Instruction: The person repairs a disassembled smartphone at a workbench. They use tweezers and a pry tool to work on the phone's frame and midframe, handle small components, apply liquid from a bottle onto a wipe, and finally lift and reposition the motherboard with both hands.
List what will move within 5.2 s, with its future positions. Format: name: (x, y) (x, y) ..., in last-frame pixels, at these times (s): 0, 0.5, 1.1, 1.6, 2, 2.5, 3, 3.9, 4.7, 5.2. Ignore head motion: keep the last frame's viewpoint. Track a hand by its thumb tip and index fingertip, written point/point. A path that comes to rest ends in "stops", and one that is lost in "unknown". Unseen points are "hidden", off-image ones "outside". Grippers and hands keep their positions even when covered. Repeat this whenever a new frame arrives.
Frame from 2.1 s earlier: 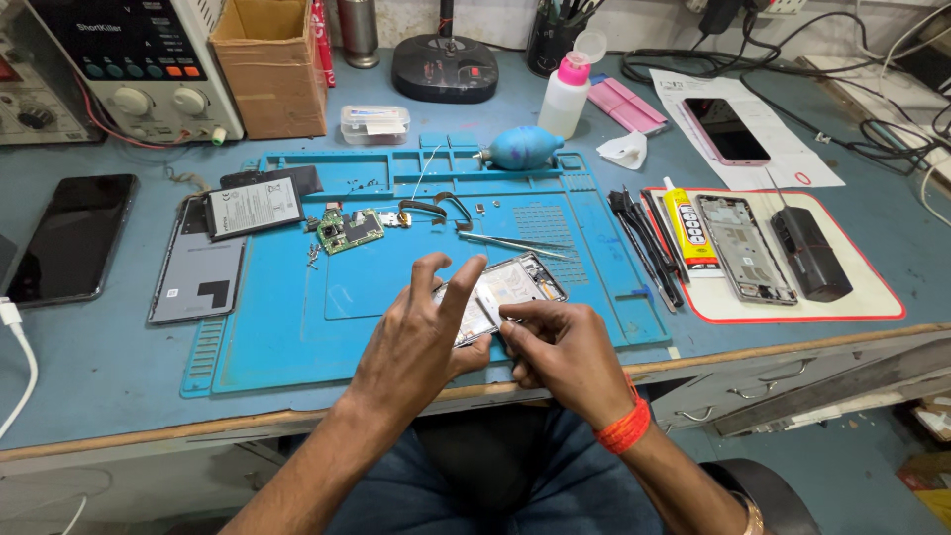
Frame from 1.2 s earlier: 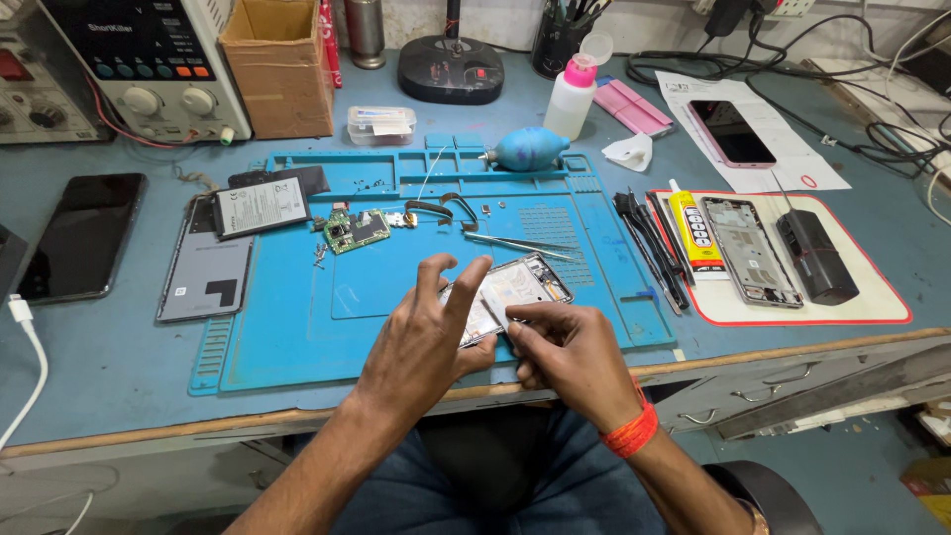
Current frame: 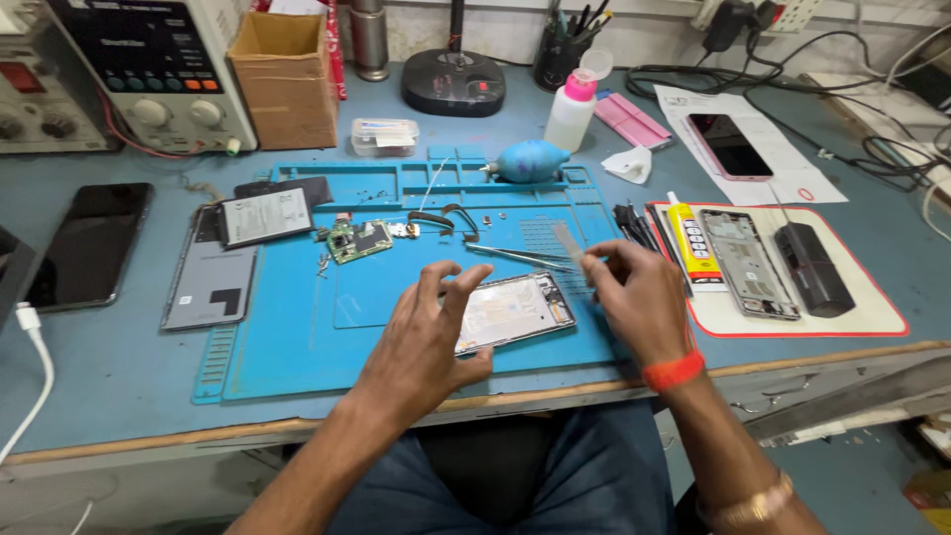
flat metal pry tool: (571, 245) (575, 253) (581, 265) stops
metal tweezers: (520, 256) (517, 255) (580, 298) (568, 311) (565, 317) (563, 315) (558, 317) (560, 315) (564, 316) (581, 311)
left hand: (487, 354)/(483, 268) (489, 359)/(487, 278) (485, 358)/(492, 281) (488, 359)/(489, 273) (490, 358)/(490, 272) (488, 359)/(491, 274) (488, 359)/(491, 275) (488, 359)/(491, 273) (470, 349)/(483, 271) (468, 362)/(491, 270)
right hand: (587, 263)/(590, 260) (541, 266)/(547, 257) (546, 320)/(541, 312) (533, 334)/(530, 329) (530, 335)/(533, 332) (526, 337)/(525, 331) (522, 338)/(524, 333) (521, 337)/(520, 333) (523, 335)/(521, 329) (536, 326)/(532, 319)

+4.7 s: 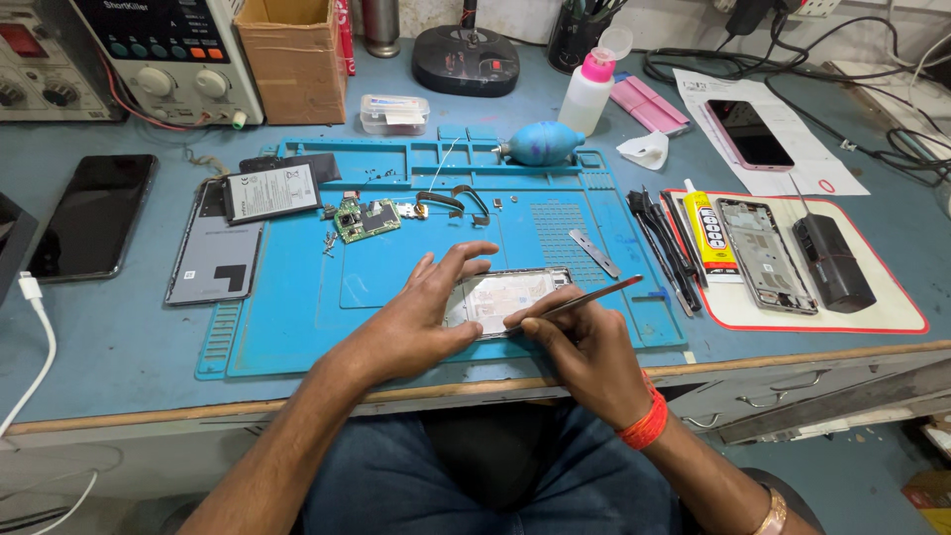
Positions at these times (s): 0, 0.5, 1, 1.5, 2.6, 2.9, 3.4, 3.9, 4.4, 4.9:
metal tweezers: (575, 303) (593, 298) (591, 298) (589, 299) (580, 305) (578, 307) (574, 307) (567, 312) (582, 305) (545, 296)
left hand: (477, 334)/(491, 255) (474, 348)/(500, 254) (473, 348)/(500, 244) (489, 347)/(507, 241) (492, 337)/(502, 251) (493, 336)/(505, 252) (496, 336)/(507, 253) (495, 335)/(506, 252) (468, 308)/(486, 235) (466, 332)/(496, 246)
right hand: (531, 322)/(528, 316) (544, 313)/(540, 306) (542, 314)/(538, 305) (541, 315)/(536, 306) (532, 324)/(537, 317) (530, 327)/(533, 319) (529, 326)/(532, 317) (525, 328)/(527, 322) (533, 325)/(534, 315) (507, 324)/(513, 310)

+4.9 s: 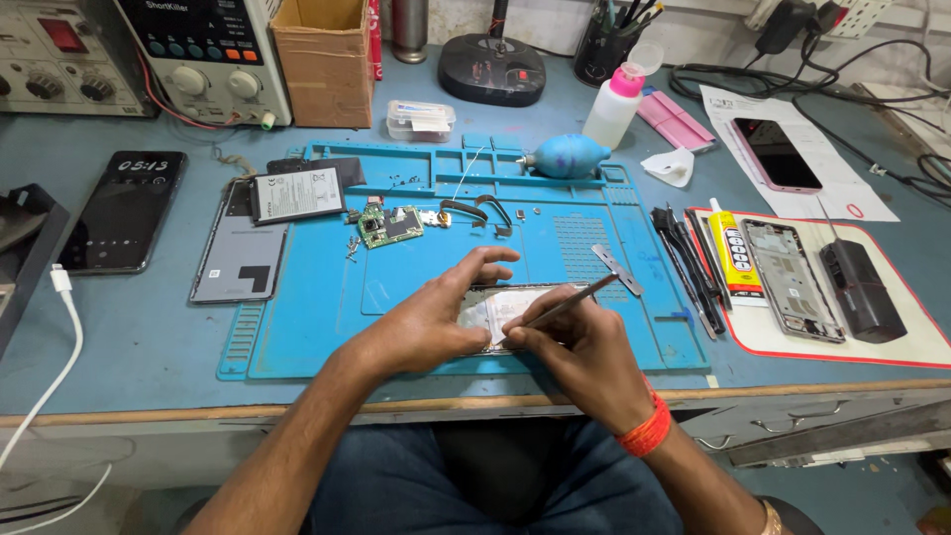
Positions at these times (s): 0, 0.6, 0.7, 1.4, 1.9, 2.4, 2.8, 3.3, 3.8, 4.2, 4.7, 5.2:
left hand: (481, 342)/(514, 257) (491, 346)/(518, 259) (486, 340)/(521, 259) (486, 340)/(523, 262) (489, 353)/(522, 261) (459, 360)/(520, 274) (469, 359)/(521, 260) (493, 341)/(516, 259) (502, 342)/(518, 259) (500, 340)/(516, 258) (498, 334)/(519, 255) (485, 341)/(517, 261)

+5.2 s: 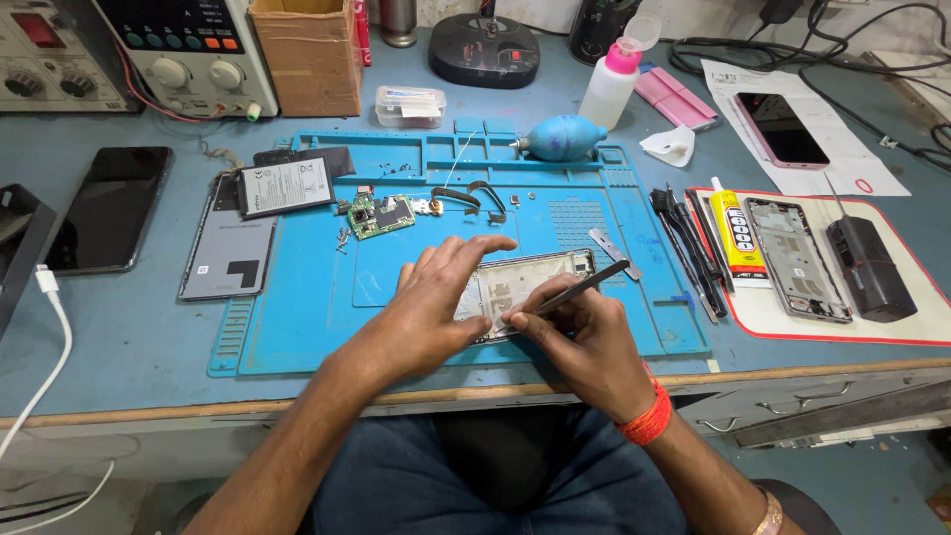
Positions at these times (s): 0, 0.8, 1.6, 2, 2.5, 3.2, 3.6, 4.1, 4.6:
metal tweezers: (568, 294) (582, 288) (585, 284) (608, 273) (560, 237) (555, 244) stops
small dark square phone component: (514, 199) (514, 199) (514, 199) (514, 199) (514, 199) (515, 202) (501, 201) (471, 231) (452, 223)
left hand: (483, 330)/(513, 248) (473, 339)/(509, 245) (464, 378)/(501, 248) (461, 359)/(499, 244) (454, 356)/(480, 230) (456, 359)/(484, 248) (479, 288)/(469, 213) (478, 239)/(477, 232) (459, 231)/(457, 220)
right hand: (518, 318)/(526, 310) (529, 311)/(536, 300) (541, 303)/(547, 294) (566, 290)/(567, 271) (593, 255)/(593, 240) (527, 205)/(520, 194) (512, 200)/(510, 200) (507, 216)/(486, 208) (539, 198)/(547, 188)

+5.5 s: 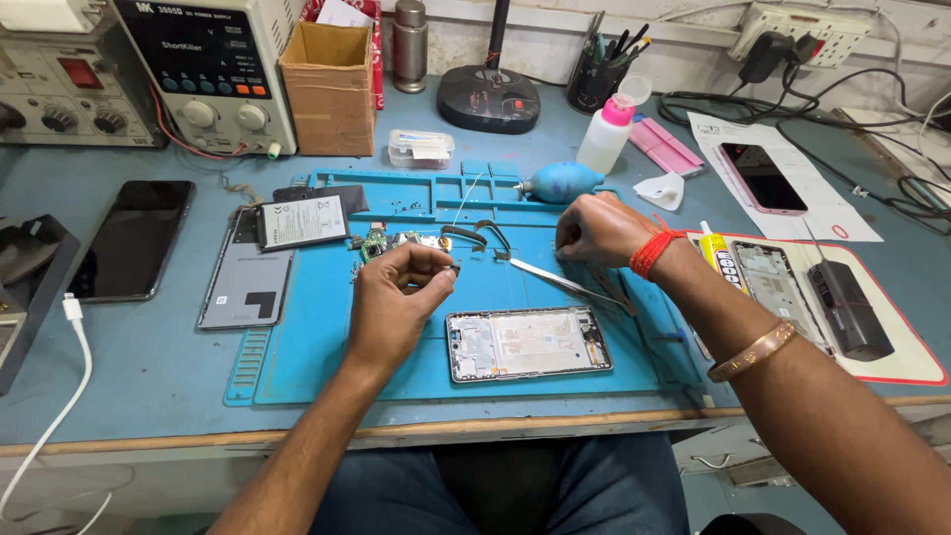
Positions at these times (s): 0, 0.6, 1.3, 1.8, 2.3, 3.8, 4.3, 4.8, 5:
small dark square phone component: (455, 269) (458, 270) (458, 268) (458, 268) (458, 268) (455, 269) (455, 269) (445, 284) (451, 291)
tiny round phone component: (560, 254) (595, 266) (585, 324) (586, 323) (586, 322) (586, 325) hidden hidden hidden
left hand: (452, 274)/(452, 267) (455, 275)/(456, 267) (456, 274)/(456, 266) (455, 274)/(456, 265) (456, 272)/(456, 263) (450, 271)/(452, 264) (452, 270)/(454, 263) (437, 285)/(443, 279) (442, 294)/(448, 285)
right hand: (564, 255)/(564, 246) (602, 271)/(598, 266) (588, 327)/(584, 319) (595, 323)/(586, 316) (593, 324)/(583, 317) (603, 331)/(587, 316) (597, 344)/(589, 329) (619, 336)/(607, 317) (617, 338)/(599, 320)

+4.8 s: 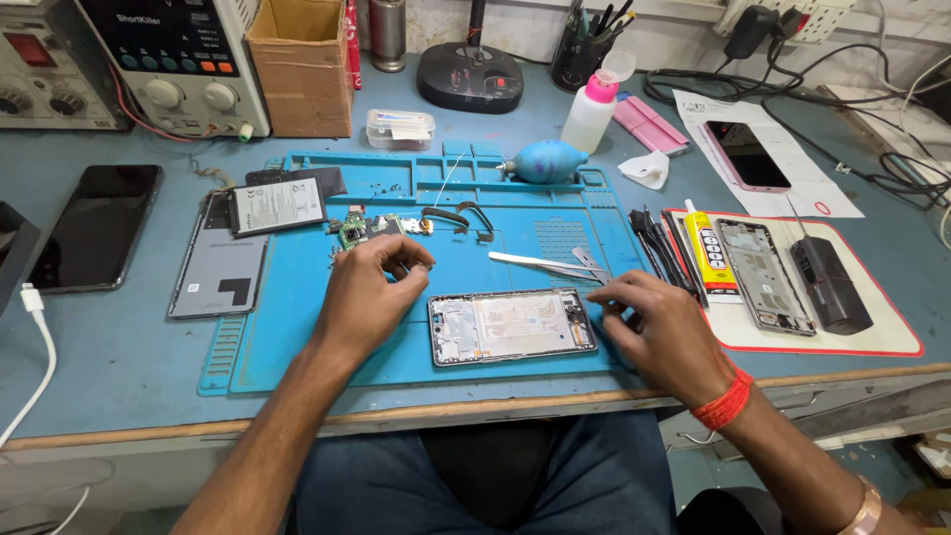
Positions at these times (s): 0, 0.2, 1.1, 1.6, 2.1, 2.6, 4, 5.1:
small dark square phone component: (428, 267) (433, 275) (468, 274) (461, 287) (451, 302) hidden hidden hidden
left hand: (421, 270)/(427, 263) (426, 278)/(433, 269) (462, 277)/(463, 261) (445, 351)/(443, 272) (449, 379)/(438, 282) (450, 377)/(437, 279) (450, 378)/(437, 279) (454, 325)/(456, 289)
right hand: (605, 316)/(593, 299) (602, 319)/(585, 302) (478, 278)/(469, 267) (472, 284)/(461, 279) (457, 302)/(455, 296) (448, 303)/(443, 294) (445, 307)/(440, 294) (518, 302)/(523, 279)

